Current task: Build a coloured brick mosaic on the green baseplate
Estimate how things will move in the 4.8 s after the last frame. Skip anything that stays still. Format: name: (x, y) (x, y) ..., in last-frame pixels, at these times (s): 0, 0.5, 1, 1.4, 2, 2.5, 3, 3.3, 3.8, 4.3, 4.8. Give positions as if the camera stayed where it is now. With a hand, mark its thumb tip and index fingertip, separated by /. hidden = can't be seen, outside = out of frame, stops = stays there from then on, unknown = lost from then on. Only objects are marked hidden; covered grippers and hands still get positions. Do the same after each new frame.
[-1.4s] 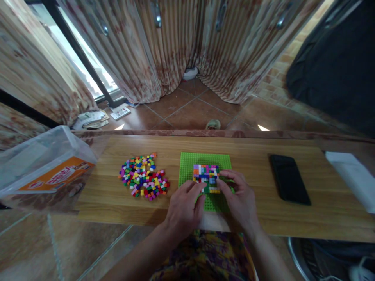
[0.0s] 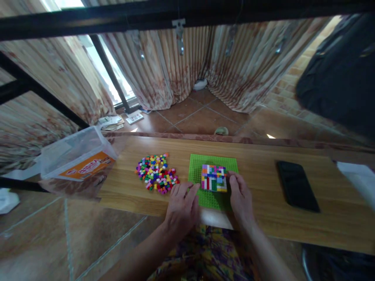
small orange brick: hidden hidden hidden (176, 188) (204, 197) (227, 184) (227, 175) (226, 176) (226, 175) (225, 176) hidden
small red brick: hidden hidden hidden hidden hidden (209, 192) (201, 191) (202, 192) (200, 191) (202, 190) (197, 190)
left hand: (196, 196)/(201, 185) (145, 193)/(147, 187) (151, 189)/(152, 186) (176, 191)/(177, 189) (203, 199)/(206, 204) (210, 196)/(213, 197) (201, 193)/(204, 193) (202, 194)/(205, 194) (201, 193)/(204, 193) (201, 191)/(203, 193) (197, 186)/(196, 199)
right hand: (234, 177)/(228, 174) (231, 180)/(227, 177) (229, 181)/(227, 177) (220, 190)/(215, 182) (206, 199)/(202, 198) (229, 187)/(225, 185) (227, 177)/(228, 175) (226, 178)/(227, 177) (228, 175)/(227, 176) (227, 175)/(227, 177) (208, 191)/(202, 187)

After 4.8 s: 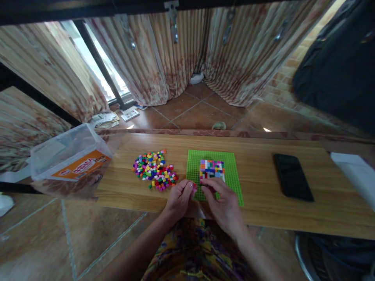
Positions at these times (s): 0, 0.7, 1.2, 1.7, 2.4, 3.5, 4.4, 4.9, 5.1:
small red brick: (195, 186) (195, 188) (224, 175) (225, 175) (223, 173) (221, 170) hidden hidden hidden
small pink brick: hidden hidden (195, 193) (196, 194) (196, 193) (196, 194) (195, 191) (195, 190) (199, 186)
left hand: (194, 182)/(194, 195) (196, 186)/(193, 199) (196, 188)/(196, 197) (197, 189)/(196, 198) (197, 188)/(196, 198) (197, 189)/(196, 198) (193, 188)/(196, 185) (193, 187)/(196, 186) (197, 190)/(200, 190)
right hand: (206, 187)/(200, 183) (197, 192)/(192, 189) (226, 178)/(223, 175) (226, 177)/(224, 176) (226, 175)/(223, 177) (223, 171)/(224, 175) (196, 196)/(193, 191) (199, 191)/(195, 191) (202, 188)/(198, 189)

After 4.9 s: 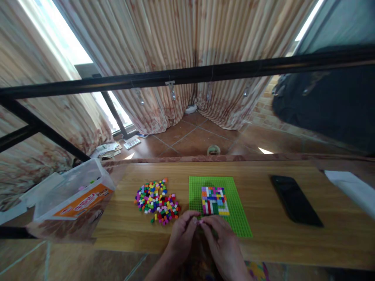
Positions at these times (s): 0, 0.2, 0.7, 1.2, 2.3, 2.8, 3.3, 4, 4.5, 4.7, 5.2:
small pink brick: (200, 222) (204, 218) (214, 212) (232, 203) (227, 200) (227, 202) (227, 203) (226, 200) hidden hidden hidden
left hand: (198, 220)/(201, 218) (202, 222)/(205, 222) (206, 217)/(208, 222) (199, 216)/(198, 217) (199, 217)/(199, 220) (199, 217)/(200, 220) (199, 217)/(200, 220) (199, 218)/(201, 220) (199, 215)/(201, 216) (198, 215)/(200, 216) (200, 216)/(204, 223)
right hand: (204, 224)/(200, 224) (207, 220)/(203, 221) (218, 216)/(213, 215) (235, 203)/(233, 203) (230, 203)/(225, 200) (227, 202)/(227, 203) (228, 205)/(227, 202) (226, 199)/(226, 201) (231, 204)/(226, 202) (208, 217)/(202, 212) (205, 221)/(199, 219)

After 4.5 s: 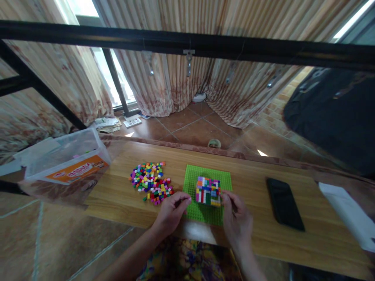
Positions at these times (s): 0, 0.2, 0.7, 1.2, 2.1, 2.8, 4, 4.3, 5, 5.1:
small pink brick: (190, 199) (189, 200) (192, 203) (220, 194) hidden hidden hidden hidden hidden hidden
left hand: (190, 201)/(192, 202) (190, 200)/(192, 202) (192, 202)/(195, 208) (206, 195)/(208, 199) (208, 193)/(208, 196) (189, 196)/(192, 193) (166, 178)/(165, 181) (169, 179)/(172, 181) (209, 204)/(207, 208) (208, 207)/(207, 213)
right hand: (224, 196)/(219, 193) (200, 204)/(194, 199) (196, 207)/(191, 204) (223, 201)/(218, 198) (218, 200)/(210, 192) (215, 202)/(209, 193) (221, 206)/(214, 199) (224, 205)/(217, 198) (207, 210)/(201, 202) (207, 212)/(200, 204)

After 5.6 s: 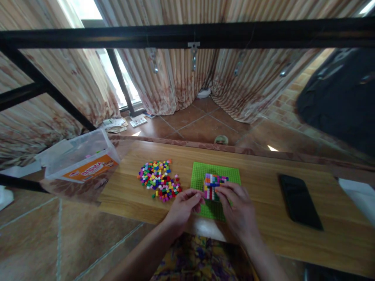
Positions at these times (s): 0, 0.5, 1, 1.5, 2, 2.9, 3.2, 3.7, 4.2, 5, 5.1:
left hand: (205, 195)/(205, 198) (199, 191)/(199, 194) (195, 187)/(194, 188) (199, 186)/(199, 186) (213, 189)/(218, 188) (210, 195)/(216, 189) (211, 196)/(216, 189) (212, 197)/(217, 190) (176, 190)/(178, 186) (190, 189)/(192, 189) (195, 190)/(198, 190)
right hand: (219, 194)/(214, 191) (220, 189)/(215, 188) (221, 185)/(222, 182) (219, 185)/(219, 185) (229, 189)/(224, 188) (232, 191)/(227, 189) (232, 191)/(228, 187) (232, 191)/(228, 188) (232, 195)/(228, 191) stops

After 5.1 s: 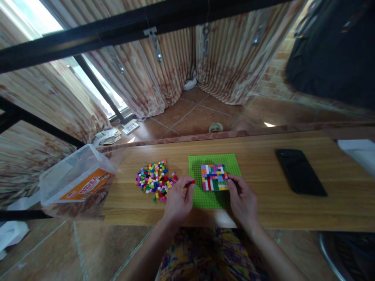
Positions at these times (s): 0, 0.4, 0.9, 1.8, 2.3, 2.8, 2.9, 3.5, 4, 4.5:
small red brick: (193, 182) (202, 180) (208, 181) hidden hidden hidden hidden hidden hidden hidden
left hand: (192, 185)/(195, 184) (201, 181)/(205, 182) (209, 184)/(211, 182) (207, 179)/(206, 180) (204, 180)/(206, 178) (204, 188)/(210, 177) (204, 188)/(210, 177) (204, 189)/(209, 178) (173, 174)/(174, 177) (183, 174)/(187, 174)

